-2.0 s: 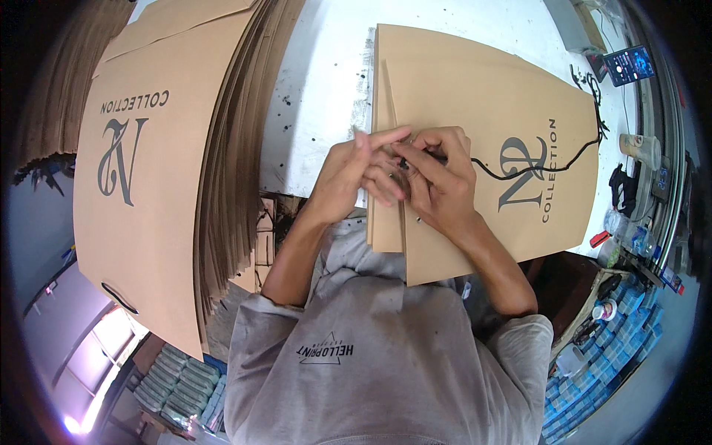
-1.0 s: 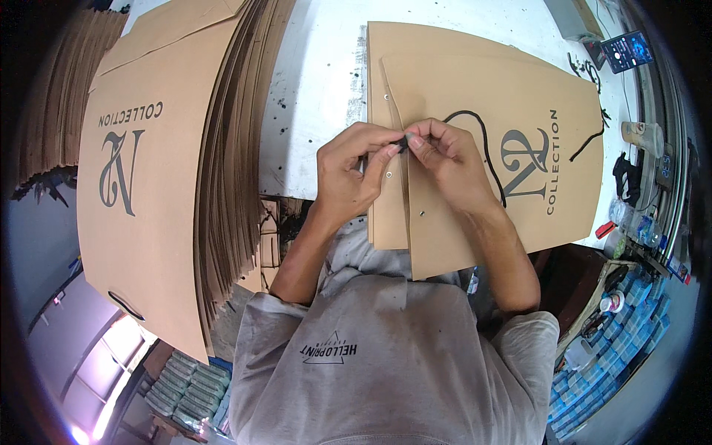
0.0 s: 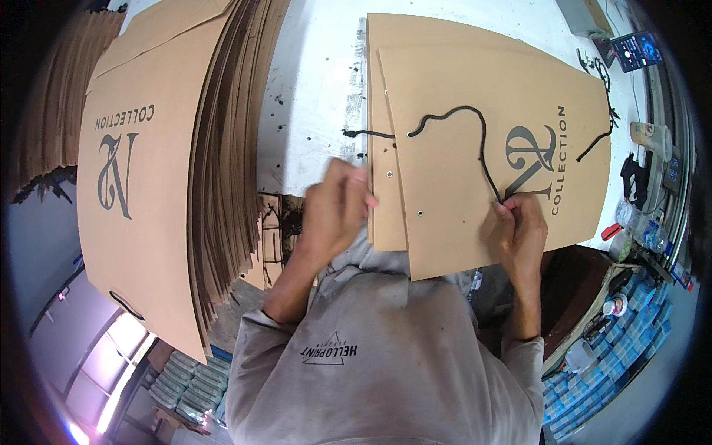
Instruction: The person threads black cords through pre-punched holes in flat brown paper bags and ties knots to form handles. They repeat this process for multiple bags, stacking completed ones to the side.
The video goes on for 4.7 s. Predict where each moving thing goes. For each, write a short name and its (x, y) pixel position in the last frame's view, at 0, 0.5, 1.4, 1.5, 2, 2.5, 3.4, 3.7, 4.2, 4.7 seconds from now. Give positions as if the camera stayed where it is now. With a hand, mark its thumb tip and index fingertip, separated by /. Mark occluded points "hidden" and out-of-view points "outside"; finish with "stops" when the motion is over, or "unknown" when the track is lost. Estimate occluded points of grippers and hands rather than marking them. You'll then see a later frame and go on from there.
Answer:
black cord: (451, 111) (453, 132) (461, 131) (460, 125) (459, 126) (443, 144) (431, 138) (431, 136) (430, 134) (425, 114)
left hand: (367, 180)/(358, 175) (403, 193)/(401, 166) (417, 205)/(416, 153) (415, 199)/(415, 149) (374, 175)/(368, 138) (385, 193)/(387, 171) (415, 189)/(416, 180) (395, 178)/(400, 182) (321, 181)/(335, 190) (353, 159)/(333, 128)
right hand: (501, 207)/(506, 195) (446, 216)/(450, 212) (441, 206)/(442, 199) (441, 202)/(443, 196) (445, 200)/(454, 185) (412, 225)/(416, 213) (430, 187)/(424, 187) (423, 193)/(423, 181) (410, 199)/(414, 193) (421, 125)/(436, 124)

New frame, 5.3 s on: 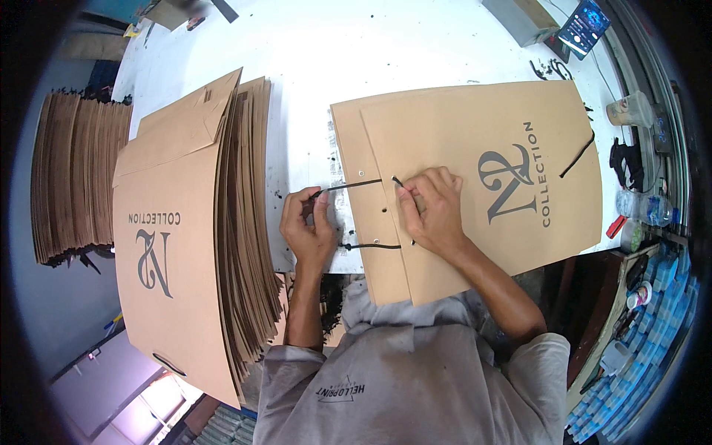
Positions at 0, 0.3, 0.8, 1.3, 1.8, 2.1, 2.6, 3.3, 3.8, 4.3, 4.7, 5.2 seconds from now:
brown paper bag with logo: (472, 187) (472, 187) (474, 197) (516, 147) (460, 204) (457, 199) (467, 192) (466, 193) (467, 194) (476, 188) stops
black cord: (398, 184) (382, 279) stops
black cord: (580, 156) (580, 156) (580, 156) (540, 167) (472, 188) (486, 200) (486, 200) (486, 203) (486, 206) (433, 199) (456, 222) (459, 223)
left hand: (324, 194)/(319, 190) (355, 218)/(335, 193) (405, 312)/(436, 284) (276, 145)/(332, 118) (342, 167)/(319, 154) (368, 212)/(353, 195) (378, 203)/(369, 183) (379, 206)/(372, 186) (378, 204)/(372, 182) (340, 218)/(332, 201) (322, 210)/(363, 197) (337, 193)/(380, 183)
right hand: (403, 195)/(408, 193) (464, 179)/(464, 169) (627, 188)/(624, 185) unknown

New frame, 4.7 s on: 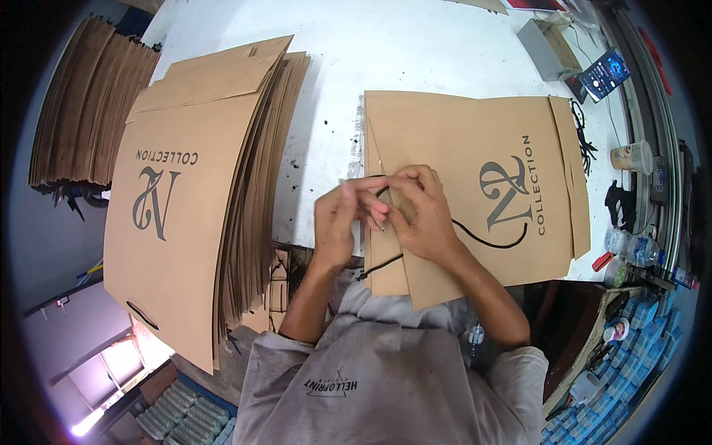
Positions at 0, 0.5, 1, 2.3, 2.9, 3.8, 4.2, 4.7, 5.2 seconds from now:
black cord: (458, 225) (461, 226) (452, 203) (427, 196) (438, 172) (444, 179) (449, 180) (422, 191) (419, 184)
left hand: (342, 181)/(378, 182) (357, 170)/(394, 173) (377, 193)/(372, 181) (392, 235)/(378, 206) (404, 220)/(397, 189) (417, 239)/(419, 206) (421, 234)/(428, 210) (368, 244)/(367, 230) (392, 241)/(387, 223)
right hand: (389, 203)/(386, 196) (396, 202)/(395, 195) (392, 186)/(391, 180) (489, 245)/(496, 230) (439, 246)/(444, 241) (438, 234)/(438, 229) (437, 233)/(440, 224) (405, 247)/(405, 235) (411, 229)/(409, 221)

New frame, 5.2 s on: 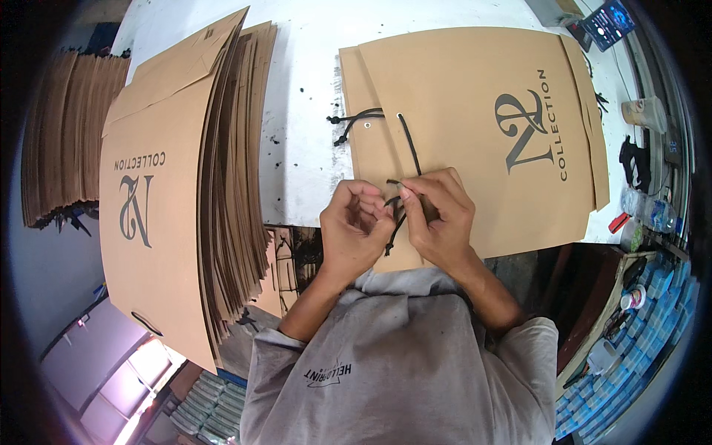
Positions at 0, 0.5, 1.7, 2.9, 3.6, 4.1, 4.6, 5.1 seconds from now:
brown paper bag with logo: (478, 145) (478, 145) (441, 187) (147, 253) (151, 204) stops
black cord: (358, 117) (358, 117) (381, 210) hidden hidden hidden hidden hidden
black cord: (411, 145) (397, 150) (355, 169) (154, 346) (149, 336) stops
brown paper bag with logo: hidden hidden (473, 147) (473, 147) (473, 147) (479, 153) (490, 152) (493, 147)
black cord: hidden hidden hidden hidden (595, 135) (572, 138) (483, 114) (494, 143)
left hand: (388, 212)/(380, 192) (390, 203)/(393, 193) (404, 353)/(400, 350) (407, 333)/(390, 331) (362, 231)/(356, 232) (401, 179)/(355, 130) (438, 189)/(392, 138) (449, 193)/(405, 138)
right hand: (406, 196)/(403, 188) (405, 202)/(401, 194) (531, 240)/(529, 212) (221, 286)/(192, 299) (594, 139)/(601, 133) (565, 142)/(564, 138) (534, 180)/(540, 170) (457, 68)/(455, 69)

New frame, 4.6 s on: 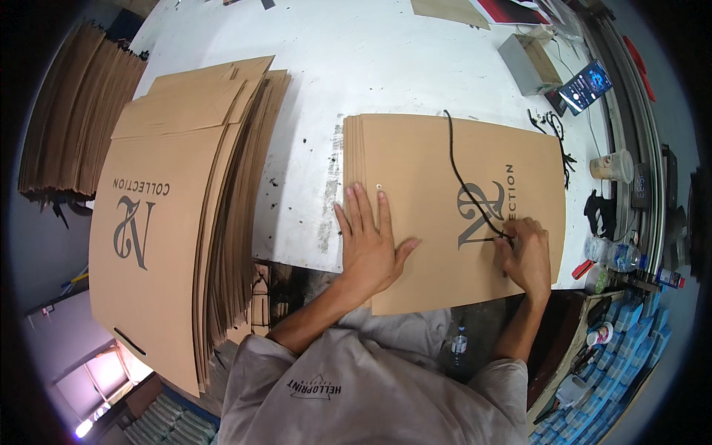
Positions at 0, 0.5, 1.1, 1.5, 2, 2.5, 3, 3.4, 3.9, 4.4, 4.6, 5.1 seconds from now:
black cord: (458, 178) (465, 204) (479, 216) (482, 216) (478, 216) (478, 226) (448, 239) (429, 210) (449, 232) (410, 188) (413, 189) (418, 196)
left hand: (413, 242)/(378, 194) (423, 246)/(389, 196) (396, 215)/(381, 188) (387, 199)/(391, 183) (379, 202)/(382, 186) (366, 200)/(368, 184) (368, 210)/(368, 188) (356, 208)/(356, 197) (364, 203)/(368, 199) (352, 233)/(338, 210) (382, 258)/(368, 230) (378, 267)/(379, 229)
right hand: (499, 236)/(505, 227) (441, 137)/(439, 138) (409, 191)/(409, 188) (404, 190)/(406, 187) (400, 197)/(403, 196) (385, 197)/(390, 198) (377, 229)/(375, 223) (373, 206)/(369, 202) (384, 200)/(375, 200) (455, 238)/(464, 214) (458, 260)/(461, 239) (401, 265)/(402, 260)

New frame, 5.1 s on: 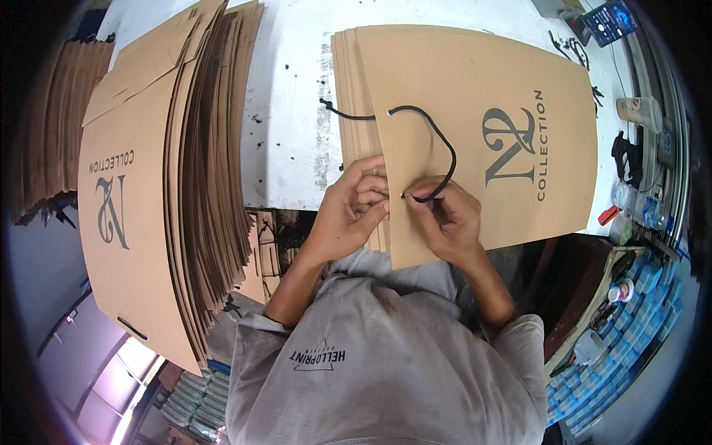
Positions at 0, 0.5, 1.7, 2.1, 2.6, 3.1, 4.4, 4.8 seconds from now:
black cord: (428, 118) (427, 122) (422, 118) (423, 118) (432, 110) (432, 108) (409, 126) (406, 134)
left hand: (387, 204)/(385, 159) (389, 201)/(387, 158) (388, 204)/(387, 159) (392, 205)/(389, 159) (395, 195)/(399, 150) (381, 187)/(383, 150) (382, 183)/(379, 170) (379, 185)/(383, 183)
right hand: (414, 200)/(415, 195) (418, 199)/(416, 194) (411, 196)/(409, 185) (410, 197)/(413, 192) (416, 191)/(418, 184) (427, 188)/(434, 170) (399, 185)/(397, 180) (405, 188)/(400, 185)

